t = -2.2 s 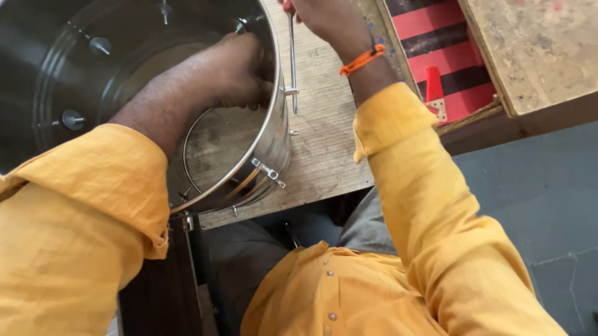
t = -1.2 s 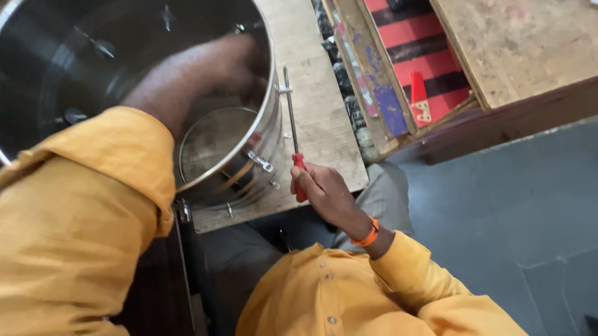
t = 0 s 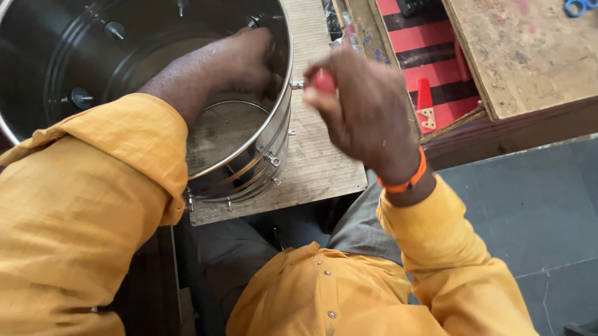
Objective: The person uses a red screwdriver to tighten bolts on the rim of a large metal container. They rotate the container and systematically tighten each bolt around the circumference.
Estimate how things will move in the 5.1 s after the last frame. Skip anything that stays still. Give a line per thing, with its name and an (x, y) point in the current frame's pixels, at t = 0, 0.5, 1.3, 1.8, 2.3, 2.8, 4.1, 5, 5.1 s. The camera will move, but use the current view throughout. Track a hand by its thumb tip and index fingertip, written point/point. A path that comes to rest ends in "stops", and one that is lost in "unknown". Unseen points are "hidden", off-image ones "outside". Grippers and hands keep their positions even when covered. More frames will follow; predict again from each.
large steel cylindrical container: (154, 84) (146, 80) (163, 81) (159, 84) (149, 75) (157, 65) (141, 99) (163, 75) (163, 74)
red-handled screwdriver: (320, 82) (298, 26) (294, 43) (296, 74) (295, 108) (301, 118) (390, 147) (370, 11) (359, 9)
left hand: (274, 87)/(278, 83) (271, 89)/(278, 79) (299, 44)/(282, 58) (278, 38)/(275, 35) (280, 9)/(282, 37) (289, 1)/(282, 22) (225, 157)/(184, 175) (287, 83)/(270, 71) (284, 82)/(273, 70)
right hand: (292, 85)/(312, 71) outside (285, 37)/(288, 11) (292, 77)/(288, 55) (291, 127)/(296, 126) (293, 148)/(301, 148) (397, 161)/(419, 155) outside outside

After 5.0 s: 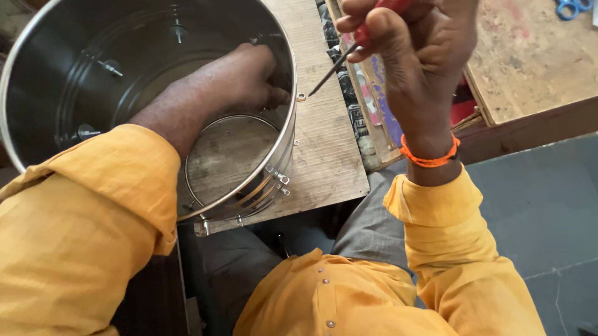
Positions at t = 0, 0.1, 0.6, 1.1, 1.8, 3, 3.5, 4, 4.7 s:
large steel cylindrical container: (159, 103) (159, 102) (160, 97) (153, 91) (164, 86) (164, 88) (163, 87) (162, 87) (164, 99)
red-handled screwdriver: (358, 42) (346, 40) (300, 37) (287, 38) (286, 61) (304, 146) (317, 143) (336, 140) (297, 159)
left hand: (283, 101)/(265, 89) (280, 100)/(268, 88) (274, 97)/(270, 85) (266, 93)/(262, 82) (292, 80)/(299, 71) (281, 53)/(276, 53) (290, 54)/(282, 49) (295, 26)/(273, 46) (283, 64)/(280, 56)
right hand: (378, 14)/(378, 4) (367, 12)/outside outside/(289, 2) outside/(281, 10) (306, 52)/(281, 23) (307, 214)/(310, 205) (287, 193)/(282, 177) (340, 157)/(343, 126) (306, 189)/(292, 170)

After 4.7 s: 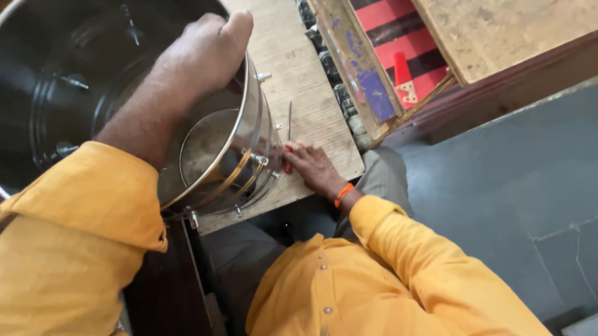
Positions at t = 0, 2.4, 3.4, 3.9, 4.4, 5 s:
large steel cylindrical container: (136, 98) (140, 82) (128, 88) (137, 102) (124, 104) (127, 101)
red-handled screwdriver: (289, 140) (251, 43) (277, 100) (290, 145) (288, 138) (278, 130)
left hand: (244, 42)/(242, 36) (235, 36)/(230, 41) (223, 10)/(223, 28) (233, 25)/(229, 33) (230, 8)/(230, 14) (232, 17)/(235, 22)
right hand: (303, 168)/(285, 152) (222, 5)/(222, 13) (284, 122)/(287, 125) (297, 164)/(300, 189) (295, 182)/(302, 176) (281, 172)/(283, 162)

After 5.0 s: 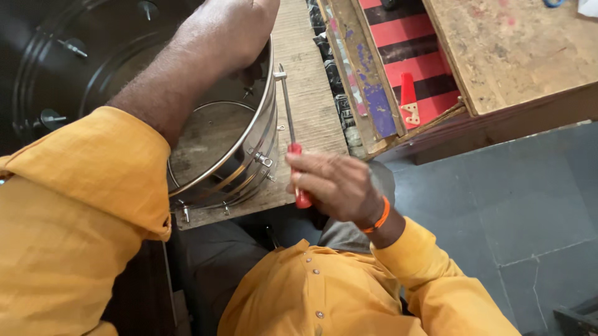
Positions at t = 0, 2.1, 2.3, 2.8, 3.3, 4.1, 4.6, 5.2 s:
large steel cylindrical container: (136, 84) (135, 69) (141, 84) (141, 117) (141, 121) (131, 93) (130, 86) (119, 70)
red-handled screwdriver: (293, 142) hidden (376, 44) (456, 151) (373, 108) hidden hidden (268, 48)
left hand: (263, 20)/(263, 25) outside/(246, 15) outside/(249, 22) (198, 197)/(143, 180) (237, 80)/(228, 70) (253, 101)/(263, 87) (259, 91)/(253, 79) (236, 7)/(239, 40)

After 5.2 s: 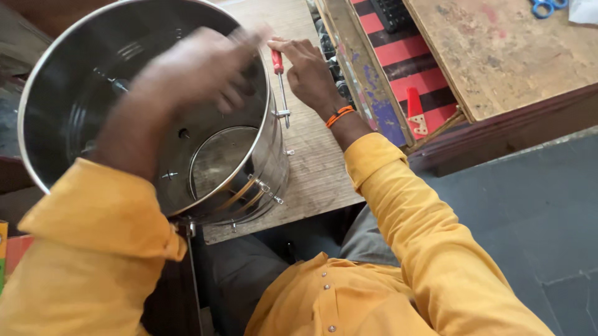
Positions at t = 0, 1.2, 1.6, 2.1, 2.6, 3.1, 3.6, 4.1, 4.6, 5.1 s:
large steel cylindrical container: (157, 114) (158, 130) (158, 134) (157, 133) (154, 137) (157, 128) (152, 130) (163, 152) (155, 159) (153, 124)
red-handled screwdriver: (280, 82) (300, 170) (298, 174) (274, 76) (273, 55) (269, 47) (307, 28) (477, 150) (436, 162) (330, 110)
left hand: (249, 54)/(253, 79) (280, 71)/(272, 82) (282, 56)/(267, 82) (268, 51)/(274, 87) (261, 50)/(265, 62) (266, 51)/(267, 62) (263, 37)/(259, 75) (237, 197)/(195, 175) (255, 151)/(227, 164) (251, 126)/(259, 123)
right hand: (296, 69)/(273, 44) (309, 231)/(297, 216) (296, 228)/(321, 209) (262, 48)/(276, 52) (267, 15)/(271, 37) outside/(258, 18) outside/(315, 11) outside/(541, 106) (521, 164)/(490, 104) (347, 97)/(355, 68)

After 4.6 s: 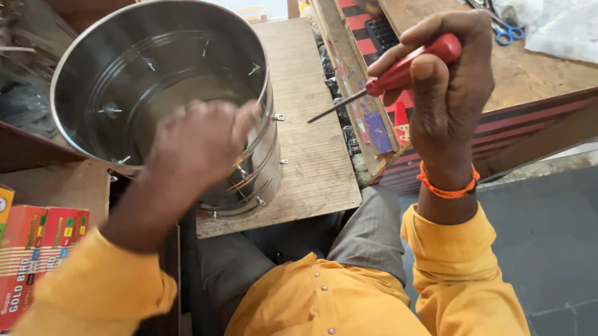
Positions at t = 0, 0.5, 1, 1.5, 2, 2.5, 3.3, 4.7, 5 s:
large steel cylindrical container: (173, 103) (170, 89) (171, 95) (171, 92) (167, 86) (178, 95) (170, 97) (168, 86) (170, 85)
red-handled screwdriver: (383, 82) (316, 62) (282, 42) (295, 57) (287, 144) (297, 162) (328, 178) (292, 35) (290, 93)
left hand: (255, 108)/(230, 122) (253, 103)/(260, 103) (261, 110)/(261, 100) (267, 108)/(267, 105) (259, 98)/(264, 99) (256, 105)/(263, 106) stops
right hand: (428, 65)/(420, 46) (328, 44)/(337, 35) (281, 1)/(282, 2) (294, 6)/(290, 17) (293, 159)/(283, 159) (276, 196)/(270, 181) (323, 188)/(315, 182) (291, 23)/(301, 7) (290, 64)/(285, 57)

